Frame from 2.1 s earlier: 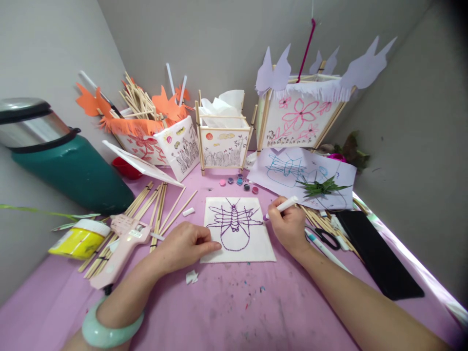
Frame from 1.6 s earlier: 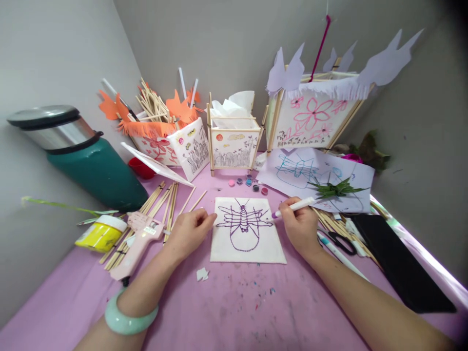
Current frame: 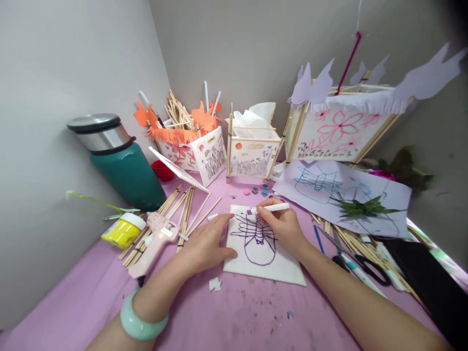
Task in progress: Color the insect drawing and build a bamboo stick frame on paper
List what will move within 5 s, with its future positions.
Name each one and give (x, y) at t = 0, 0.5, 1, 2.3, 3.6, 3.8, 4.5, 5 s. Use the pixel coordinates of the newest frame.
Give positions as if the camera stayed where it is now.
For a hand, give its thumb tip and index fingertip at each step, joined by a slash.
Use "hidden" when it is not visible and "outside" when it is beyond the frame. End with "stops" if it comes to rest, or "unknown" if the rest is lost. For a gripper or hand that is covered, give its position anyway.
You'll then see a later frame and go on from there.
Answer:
white marker with purple tip: (268, 209) (259, 214) (258, 214) (262, 215) (268, 213) (273, 211) (271, 212) (275, 211)
right hand: (259, 208)/(260, 211) (251, 214)/(251, 214) (250, 215)/(249, 215) (254, 215)/(253, 217) (260, 213)/(261, 217) (264, 211)/(266, 216) (262, 213)/(265, 218) (267, 211)/(268, 216)

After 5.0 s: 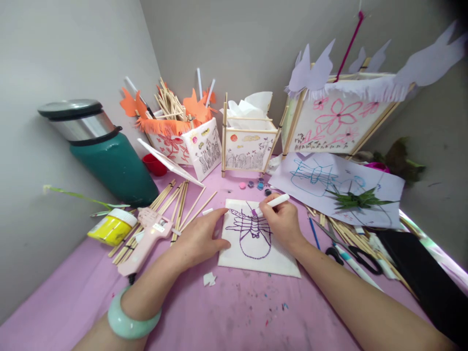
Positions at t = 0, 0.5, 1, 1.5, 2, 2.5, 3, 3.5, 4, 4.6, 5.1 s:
white marker with purple tip: (271, 204) (271, 204) (266, 207) (260, 210) (263, 208) (263, 208) (264, 208) (268, 207) (267, 207) (271, 205) (276, 204)
right hand: (263, 204)/(264, 210) (264, 206)/(264, 210) (256, 207)/(258, 212) (250, 211)/(251, 215) (253, 209)/(254, 214) (253, 210)/(255, 215) (255, 209)/(257, 214) (260, 208)/(262, 213) (259, 209)/(261, 214) (263, 208)/(264, 212) (268, 205)/(268, 209)

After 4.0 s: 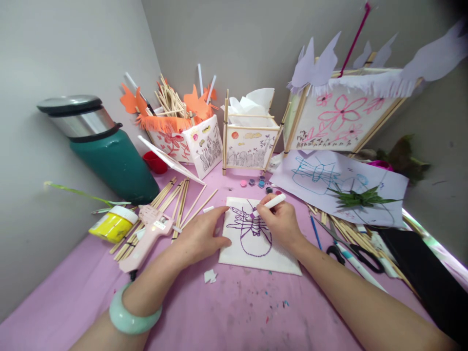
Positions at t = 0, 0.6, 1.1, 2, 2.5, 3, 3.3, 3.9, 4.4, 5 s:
white marker with purple tip: (268, 205) (273, 203) (277, 202) (292, 208) stops
right hand: (260, 207)/(262, 212) (264, 205)/(265, 210) (269, 203)/(269, 207) (280, 207)/(282, 212) (279, 207)/(280, 212) (279, 208)/(281, 214) stops

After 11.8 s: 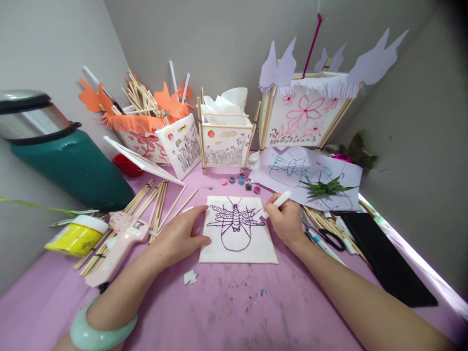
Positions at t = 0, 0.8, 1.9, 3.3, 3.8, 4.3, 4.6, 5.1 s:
white marker with purple tip: (276, 205) (265, 203) (239, 211) (243, 208) (246, 207) (250, 206) stops
right hand: (269, 206)/(270, 212) (255, 201)/(256, 206) (229, 211)/(231, 217) (233, 208)/(236, 215) (237, 208)/(239, 215) (240, 206)/(242, 212) stops

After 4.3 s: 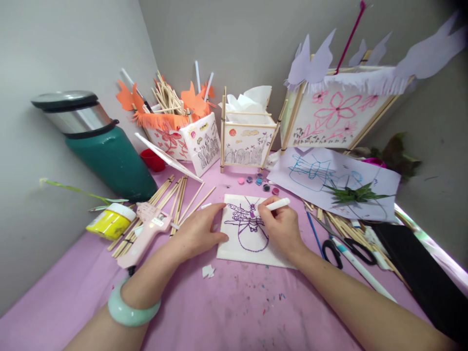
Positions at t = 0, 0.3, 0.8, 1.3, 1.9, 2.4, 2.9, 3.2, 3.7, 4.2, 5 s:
white marker with purple tip: (271, 207) (270, 207) (271, 207) (278, 205) (254, 215) (254, 214) (260, 213) (261, 213) (263, 212) (268, 210) (269, 210)
right hand: (260, 206)/(262, 213) (261, 207)/(263, 214) (263, 207)/(264, 213) (268, 204)/(270, 212) (243, 216)/(244, 220) (245, 215)/(246, 220) (247, 215)/(249, 220) (250, 213)/(252, 218) (252, 212)/(254, 218) (257, 210)/(260, 218) (259, 211)/(261, 217)

